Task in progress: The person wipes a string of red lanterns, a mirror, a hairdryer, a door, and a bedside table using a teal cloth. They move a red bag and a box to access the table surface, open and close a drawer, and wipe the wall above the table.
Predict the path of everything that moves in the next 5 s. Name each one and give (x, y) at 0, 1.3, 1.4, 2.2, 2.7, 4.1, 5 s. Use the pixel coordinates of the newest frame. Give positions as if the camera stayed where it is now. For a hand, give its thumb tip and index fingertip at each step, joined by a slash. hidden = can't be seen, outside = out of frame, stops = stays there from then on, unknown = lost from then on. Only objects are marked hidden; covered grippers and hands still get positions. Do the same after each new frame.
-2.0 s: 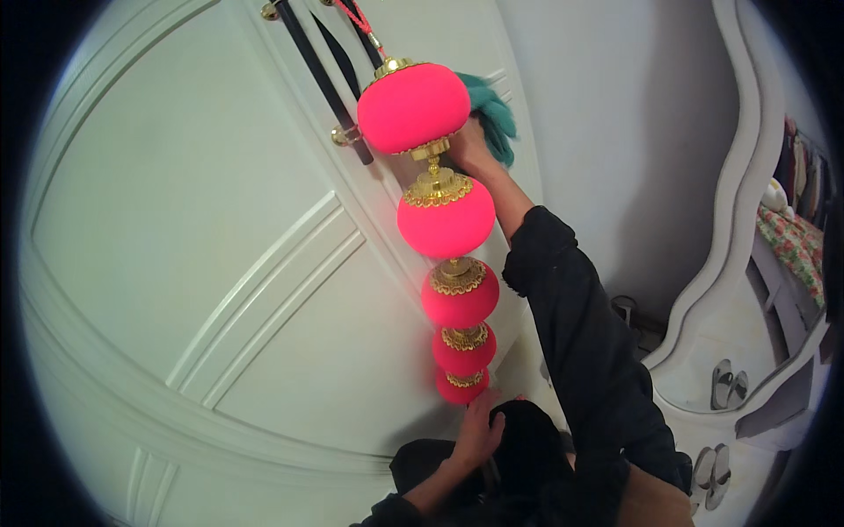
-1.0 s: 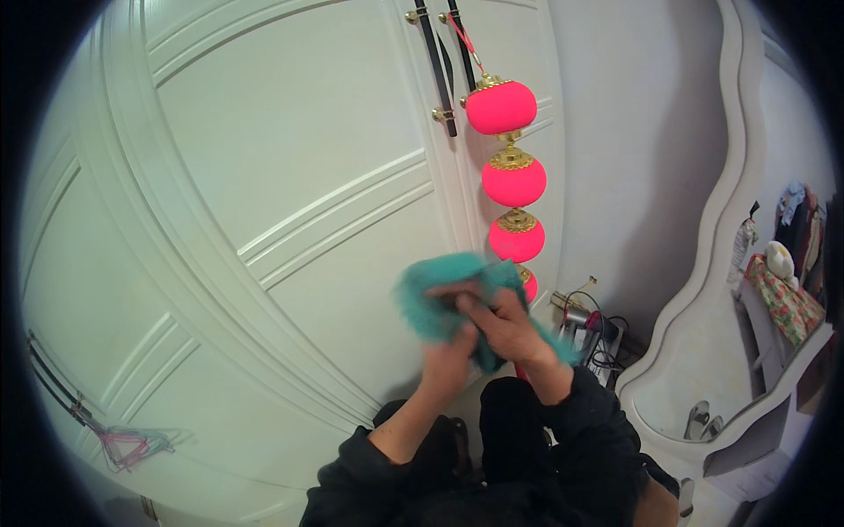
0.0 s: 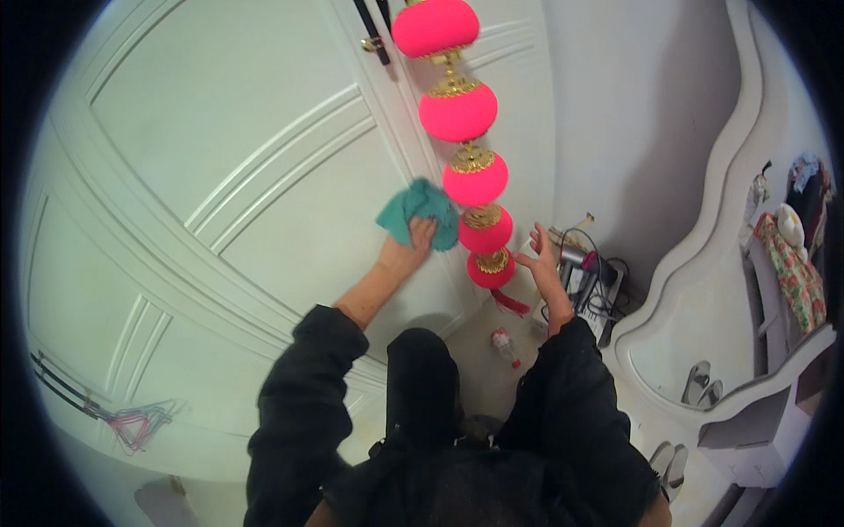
teal cloth: (419, 213) (435, 316) (431, 320) (451, 354) (455, 262) (458, 261) (472, 197)
string of red lanterns: (475, 177) (464, 175) (461, 177) (500, 166) (439, 183) (425, 195) (472, 186)
left hand: (424, 239)/(432, 221) (412, 273)/(427, 273) (409, 281)/(424, 281) (449, 355)/(451, 355) (448, 267)/(427, 239) (451, 279)/(459, 247) (458, 220)/(459, 183)
right hand: (512, 255)/(537, 224) (462, 265)/(453, 264) (460, 265)/(450, 265) (483, 245)/(479, 243) (460, 269)/(473, 236) (461, 272)/(470, 239) (462, 212)/(483, 179)

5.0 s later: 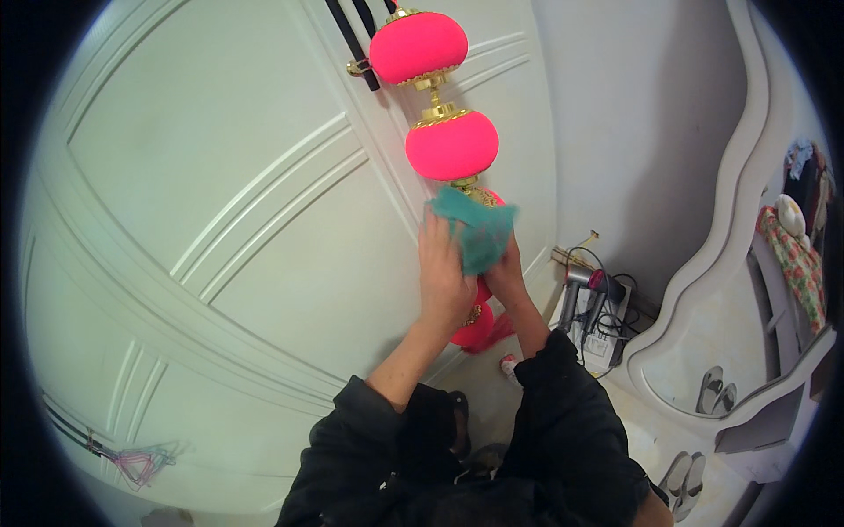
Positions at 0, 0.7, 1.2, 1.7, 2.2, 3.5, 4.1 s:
teal cloth: (476, 228) (492, 305) (485, 169) (511, 279) (544, 127) (407, 20) (464, 46)
string of red lanterns: (475, 217) (483, 210) (476, 212) (476, 198) (500, 197) (473, 199) (470, 204)
left hand: (462, 253)/(461, 214) (460, 292)/(477, 266) (455, 206)/(482, 165) (489, 272)/(493, 233) (499, 161)/(466, 136) (429, 75)/(438, 40) (486, 77)/(484, 73)
right hand: (465, 242)/(485, 206) (486, 240)/(517, 204) (472, 261)/(498, 217) (501, 253)/(499, 226) (515, 111)/(530, 77) (470, 214)/(495, 162) (466, 224)/(479, 176)

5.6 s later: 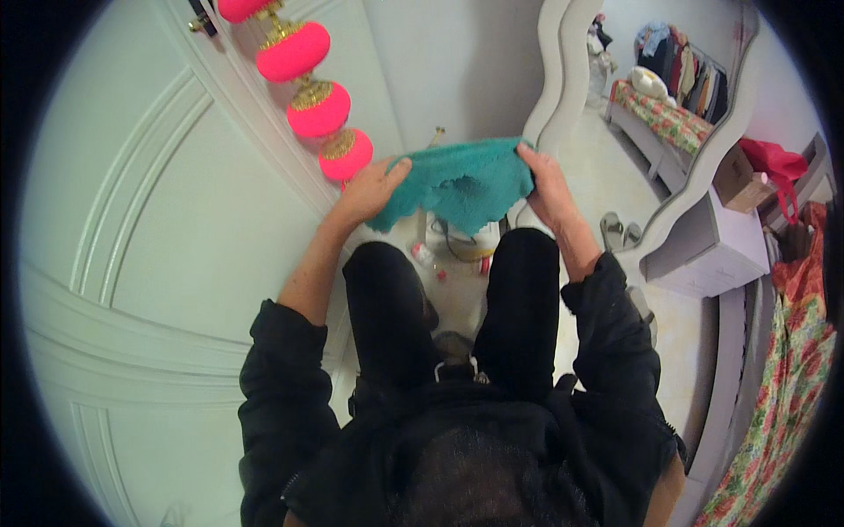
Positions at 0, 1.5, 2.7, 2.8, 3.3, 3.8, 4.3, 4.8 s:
teal cloth: (455, 183) (557, 135) (695, 142) (651, 143) (666, 168) (590, 161) (571, 184) (642, 226)
left hand: (409, 162)/(403, 168) (516, 140)/(519, 148) (552, 114)/(568, 89) (551, 117)/(568, 91) (547, 140)/(570, 127) (539, 145)/(557, 121) (537, 145)/(557, 122) (531, 148)/(554, 129)
right hand: (521, 145)/(506, 154) (539, 156)/(533, 132) (674, 137)/(694, 139) (629, 142)/(649, 145) (656, 174)/(673, 175) (580, 174)/(583, 163) (542, 185)/(568, 177) (628, 220)/(640, 228)

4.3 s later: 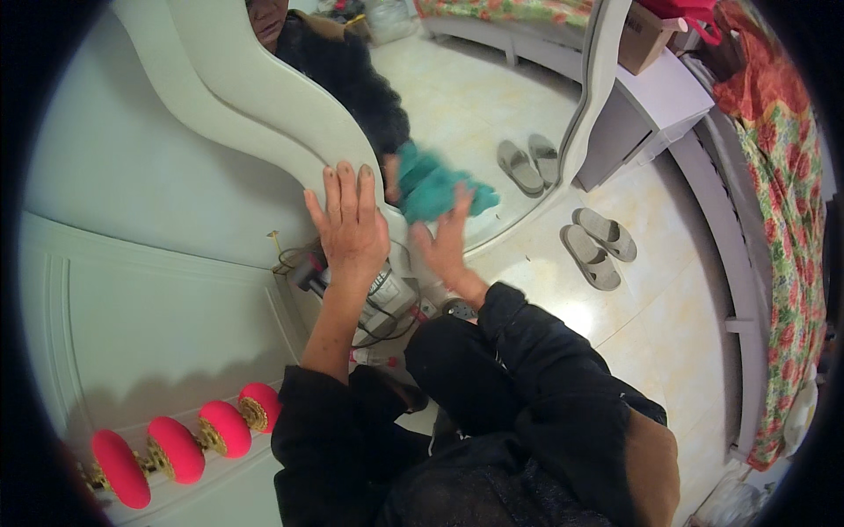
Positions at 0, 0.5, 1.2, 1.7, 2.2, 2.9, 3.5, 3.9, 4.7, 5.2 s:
teal cloth: (446, 196) (557, 156) (555, 171) (471, 246) (413, 133) outside hidden outside hidden hidden
left hand: (369, 209)/(367, 169) (367, 214)/(372, 179) (363, 218)/(363, 186) (365, 218)/(369, 185) (377, 216)/(380, 180) (354, 163)/(339, 106) (282, 134)/(254, 79) (295, 113)/(241, 52) unknown
right hand: (414, 224)/(437, 191) (537, 163)/(555, 158) (539, 173)/(556, 173) (459, 245)/(463, 242) (397, 158)/(415, 131) outside unknown

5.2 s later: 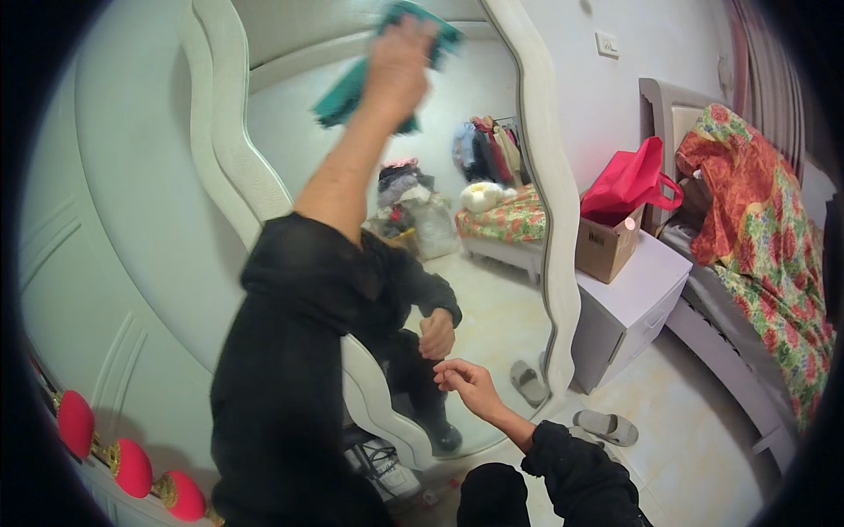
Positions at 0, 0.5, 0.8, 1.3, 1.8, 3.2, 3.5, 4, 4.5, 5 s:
teal cloth: (386, 66) (300, 46) (391, 58) (401, 284) (347, 323) (356, 440) (323, 492) (308, 467) (236, 461) (320, 467)
left hand: (413, 66)/(433, 30) (319, 24)/outside (433, 66)/(443, 37) (423, 302)/(434, 292) (358, 352)/(367, 341) (338, 452)/(339, 438) (305, 481)/(291, 466) (286, 501)/(277, 489) (286, 503)/(270, 488) (301, 492)/(289, 479)
right hand: (447, 373)/(436, 370) (451, 378)/(441, 377) (422, 373)/(411, 372) (399, 416)/(388, 416) (338, 452)/(327, 453) (366, 442)/(360, 433) (307, 467)/(306, 462) (295, 459)/(297, 449) (245, 479)/(234, 454) (314, 453)/(314, 449)

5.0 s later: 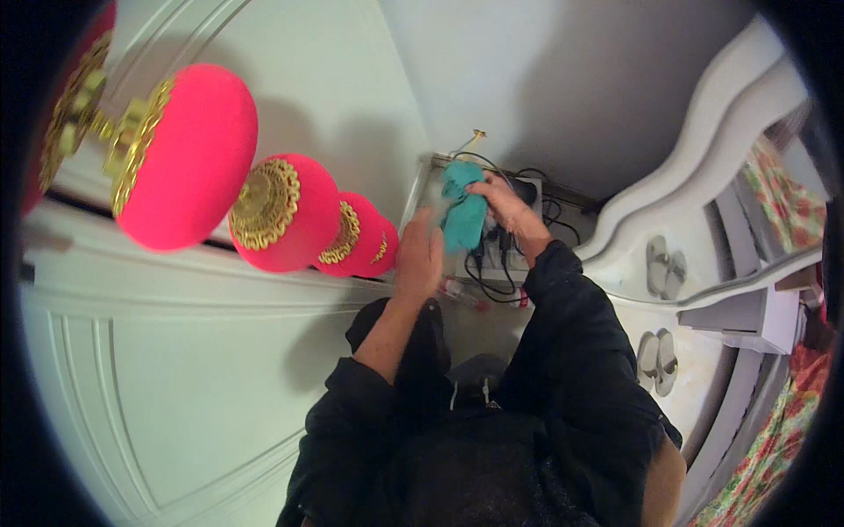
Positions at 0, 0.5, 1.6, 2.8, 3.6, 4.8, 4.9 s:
teal cloth: (462, 206) (465, 238) (441, 222) (531, 221) (471, 228) (424, 260) (429, 269)
dark grey hairdryer with pink end: (522, 192) (522, 192) (515, 198) (485, 119) (520, 129) (472, 183) (480, 180)
left hand: (436, 234)/(428, 210) (464, 237)/(465, 236) (426, 197)/(431, 196) (519, 206)/(503, 194) (390, 205)/(404, 197) (413, 203)/(440, 189) (388, 203)/(431, 196)
right hand: (469, 186)/(465, 180) (495, 232)/(477, 205) (501, 256)/(511, 247) (509, 249)/(510, 227) (510, 238)/(517, 215) (500, 269)/(500, 250) (506, 258)/(509, 239)

